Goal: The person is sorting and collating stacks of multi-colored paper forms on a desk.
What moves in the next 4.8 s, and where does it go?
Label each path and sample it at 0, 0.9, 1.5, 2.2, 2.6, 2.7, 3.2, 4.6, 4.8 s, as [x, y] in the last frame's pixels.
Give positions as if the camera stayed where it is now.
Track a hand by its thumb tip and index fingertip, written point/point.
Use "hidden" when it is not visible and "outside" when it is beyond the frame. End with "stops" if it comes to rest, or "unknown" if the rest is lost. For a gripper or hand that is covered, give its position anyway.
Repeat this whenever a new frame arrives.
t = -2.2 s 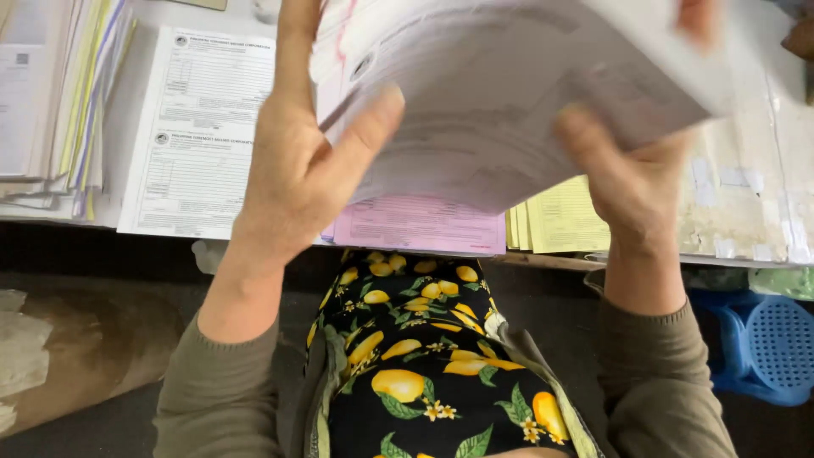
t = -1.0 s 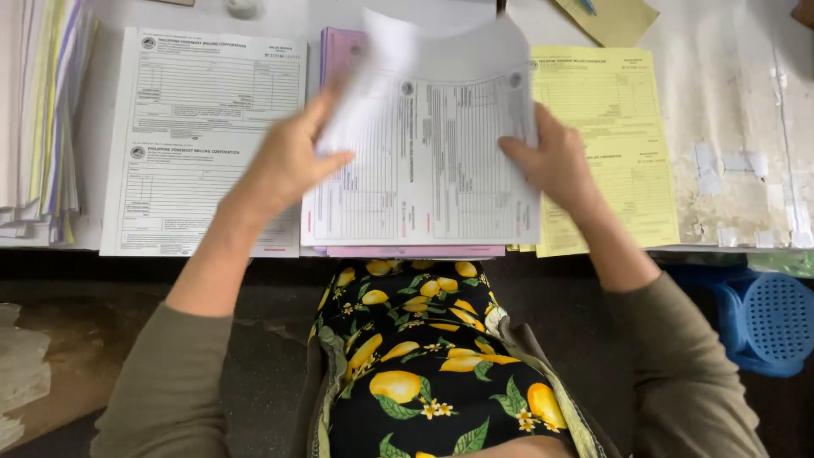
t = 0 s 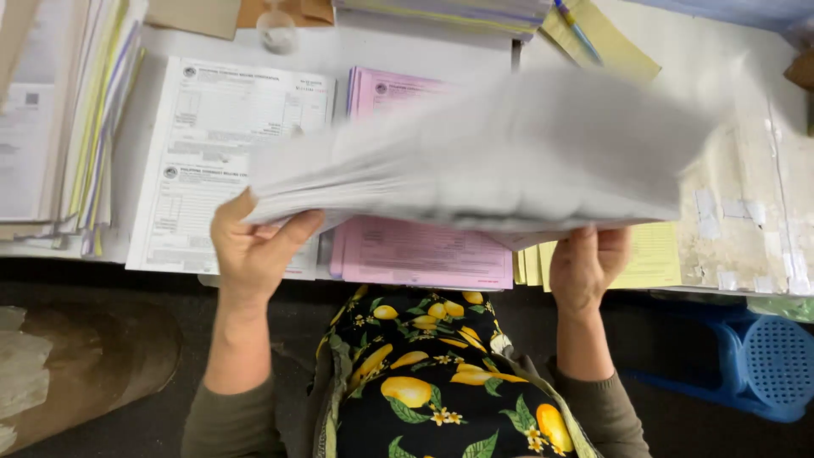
stack of white forms: [471, 165] [244, 132] [233, 152] [232, 143] stops
stack of pink forms: [426, 184] [426, 184] [426, 184] [420, 159] [439, 161] [435, 161] [522, 128] [506, 150] [514, 144]
left hand: [319, 210]/[312, 184] [189, 220]/[94, 193] [189, 238]/[137, 221] [328, 263]/[310, 206] [375, 232]/[380, 209] [386, 217]/[390, 198] [400, 58]/[397, 37] [390, 168]/[375, 119] [375, 165]/[366, 136]
right hand: [592, 213]/[612, 184] [284, 39]/[304, 13] unknown

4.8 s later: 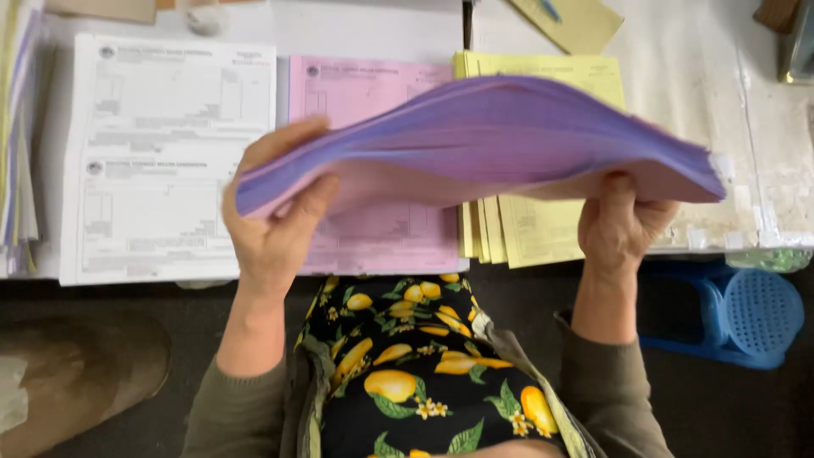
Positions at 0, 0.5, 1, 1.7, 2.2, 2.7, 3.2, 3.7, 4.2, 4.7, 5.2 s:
stack of pink forms: [477, 142] [526, 142] [568, 70] [386, 136] [401, 128] [543, 112] [487, 174] [475, 177] [528, 136] [534, 119] [523, 151]
left hand: [331, 171]/[319, 140] [449, 126]/[476, 97] [333, 150]/[296, 102] [276, 165]/[303, 153] [284, 169]/[259, 121] [333, 57]/[306, 1] [457, 141]/[410, 50] [404, 142]/[398, 115] [429, 167]/[430, 145] [417, 147]/[379, 94] [426, 174]/[420, 146]
right hand: [615, 171]/[623, 145] [584, 134]/[592, 106] [552, 63]/[557, 15] [389, 235]/[352, 205] [412, 196]/[420, 159] [700, 77]/[708, 62] [573, 159]/[601, 104] [589, 164]/[600, 125] [660, 169]/[689, 123] [689, 180]/[760, 148] [623, 198]/[645, 158]

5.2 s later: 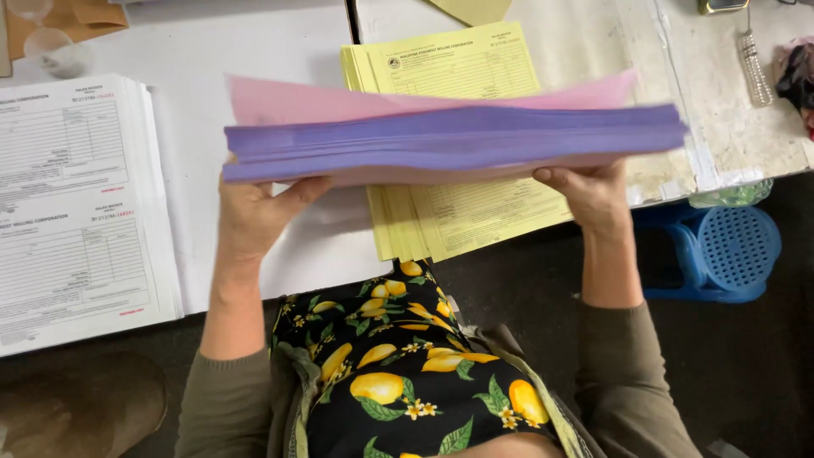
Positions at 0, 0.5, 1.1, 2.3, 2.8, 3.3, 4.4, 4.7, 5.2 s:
stack of pink forms: [452, 137] [424, 136] [423, 167] [427, 240] [482, 135] [477, 176] [444, 156] [396, 173] [411, 200]
left hand: [335, 184]/[319, 157] [345, 120]/[299, 42] [352, 127]/[331, 83] [382, 215]/[353, 155] [319, 197]/[324, 197] [335, 216]/[238, 126] [368, 130]/[370, 107] [343, 128]/[347, 94] [361, 176]/[314, 117]
right hand: [548, 172]/[564, 126] [507, 122]/[565, 41] [504, 149]/[508, 99] [458, 209]/[481, 150] [662, 149]/[635, 154] [666, 201]/[663, 173] [525, 162]/[519, 119] [485, 207]/[481, 135] [480, 204]/[495, 140]

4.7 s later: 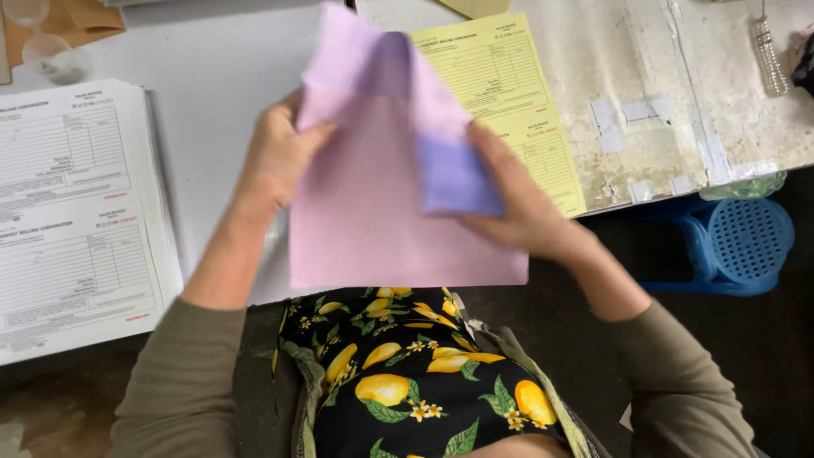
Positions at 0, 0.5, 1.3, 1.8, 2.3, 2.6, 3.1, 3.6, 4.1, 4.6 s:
stack of pink forms: [394, 172] [407, 201] [431, 167] [465, 129] [346, 136] [257, 146] [254, 176] [263, 191] [244, 207] [244, 207]
stack of yellow forms: [490, 114] [490, 114] [490, 114] [490, 114] [490, 114] [490, 114] [490, 114] [490, 114] [490, 114] [471, 135]
left hand: [338, 128]/[342, 93] [357, 176]/[309, 117] [306, 209]/[288, 173] [348, 180]/[313, 128] [194, 55]/[167, 16] [177, 87]/[198, 87] [218, 133]/[147, 74] [247, 179]/[259, 159] [261, 217]/[267, 197] [261, 213]/[267, 195]
right hand: [486, 206]/[480, 132] [479, 204]/[493, 137] [609, 190]/[594, 187] [578, 167]/[601, 141] [434, 157]/[430, 130] [274, 231]/[250, 222] [273, 273]/[248, 253] [282, 319]/[260, 272] [475, 260]/[481, 214] [485, 237]/[479, 200]

